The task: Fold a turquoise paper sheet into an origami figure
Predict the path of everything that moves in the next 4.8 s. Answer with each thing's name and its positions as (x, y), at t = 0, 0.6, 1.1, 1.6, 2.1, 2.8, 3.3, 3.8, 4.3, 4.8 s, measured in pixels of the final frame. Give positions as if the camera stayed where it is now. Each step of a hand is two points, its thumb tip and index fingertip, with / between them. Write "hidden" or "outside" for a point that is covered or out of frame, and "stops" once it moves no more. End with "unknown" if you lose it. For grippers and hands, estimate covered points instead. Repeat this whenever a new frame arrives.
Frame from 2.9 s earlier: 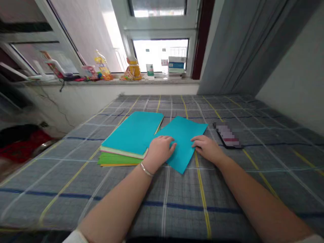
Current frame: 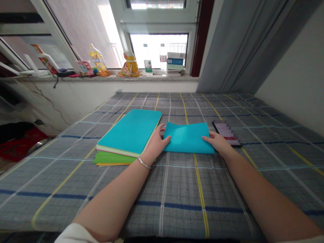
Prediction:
turquoise paper sheet: (188, 138) (188, 143) (187, 143) (187, 144) (187, 145) (188, 145) (188, 145) (187, 144) (187, 139) (186, 139)
left hand: (170, 137)/(164, 125) (172, 133)/(171, 132) (168, 131)/(166, 132) (167, 131)/(166, 125) (167, 131)/(165, 126) (167, 131)/(166, 126) (167, 131)/(167, 125) (167, 132)/(168, 129) (168, 131)/(169, 130) (168, 133)/(170, 132)
right hand: (201, 137)/(201, 132) (203, 134)/(203, 131) (204, 134)/(204, 129) (205, 135)/(206, 128) (206, 134)/(206, 129) (205, 134)/(205, 129) (205, 134)/(204, 129) (201, 135)/(199, 132) (198, 131)/(197, 128) (198, 132)/(197, 130)

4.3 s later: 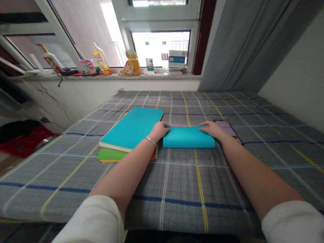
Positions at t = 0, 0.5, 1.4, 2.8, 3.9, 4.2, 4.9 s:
left hand: (170, 130)/(170, 128) (170, 131)/(171, 130) (171, 128)/(173, 128) (176, 131)/(171, 123) (170, 126)/(171, 121) (169, 122)/(167, 120) (171, 125)/(170, 121)
right hand: (199, 129)/(199, 127) (199, 131)/(198, 129) (200, 130)/(199, 127) (200, 129)/(199, 127) (203, 126)/(202, 123) stops

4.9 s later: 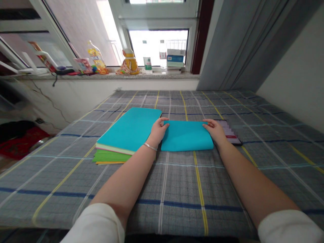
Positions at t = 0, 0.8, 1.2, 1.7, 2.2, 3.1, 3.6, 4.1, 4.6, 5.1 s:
turquoise paper sheet: (186, 136) (186, 132) (188, 134) (188, 133) (183, 141) (189, 136) (188, 136) (185, 137) (186, 139) (186, 141)
left hand: (170, 124)/(169, 120) (169, 120)/(168, 123) (170, 139)/(170, 137) (167, 138)/(168, 136) (159, 151)/(168, 150) (169, 133)/(169, 129) (171, 136)/(172, 132) (169, 129)/(164, 121) (171, 130)/(171, 131) (168, 128)/(165, 131)
right hand: (202, 125)/(203, 122) (207, 116)/(210, 117) (201, 131)/(200, 127) (206, 142)/(207, 141) (205, 155)/(205, 153) (202, 135)/(205, 137) (201, 133)/(203, 131) (200, 135)/(200, 124) (202, 133)/(203, 122) (202, 131)/(203, 132)

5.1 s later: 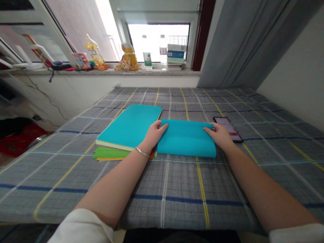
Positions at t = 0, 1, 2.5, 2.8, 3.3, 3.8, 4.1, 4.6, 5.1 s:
left hand: (169, 125)/(165, 128) (168, 125)/(169, 122) (169, 127)/(171, 126) (169, 127)/(172, 126) (170, 128)/(172, 129) (181, 134)/(172, 125) (180, 134)/(172, 125) (182, 136)/(183, 129) (191, 141)/(182, 128)

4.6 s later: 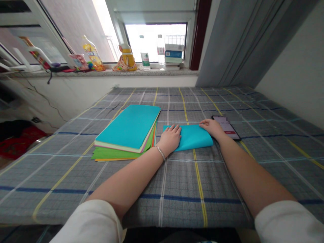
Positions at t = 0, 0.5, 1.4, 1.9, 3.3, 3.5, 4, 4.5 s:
left hand: (180, 135)/(181, 128) (190, 141)/(181, 127) (196, 145)/(189, 131) (208, 148)/(198, 132) (170, 149)/(169, 134) (169, 149)/(168, 133) (160, 149)/(170, 137) (185, 152)/(188, 146)

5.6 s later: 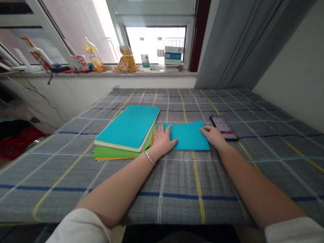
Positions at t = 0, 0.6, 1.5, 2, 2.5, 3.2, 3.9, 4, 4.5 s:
left hand: (176, 139)/(170, 125) (165, 122)/(165, 125) (165, 122)/(164, 128) (166, 124)/(162, 129) (167, 124)/(164, 118) (168, 127)/(170, 125) (174, 130)/(176, 128) (176, 131)/(178, 129) (171, 144)/(173, 133)
right hand: (199, 129)/(199, 130) (198, 128)/(199, 128) (200, 123)/(202, 126) (201, 123)/(203, 127) (200, 125)/(200, 119) (198, 127)/(196, 125) stops

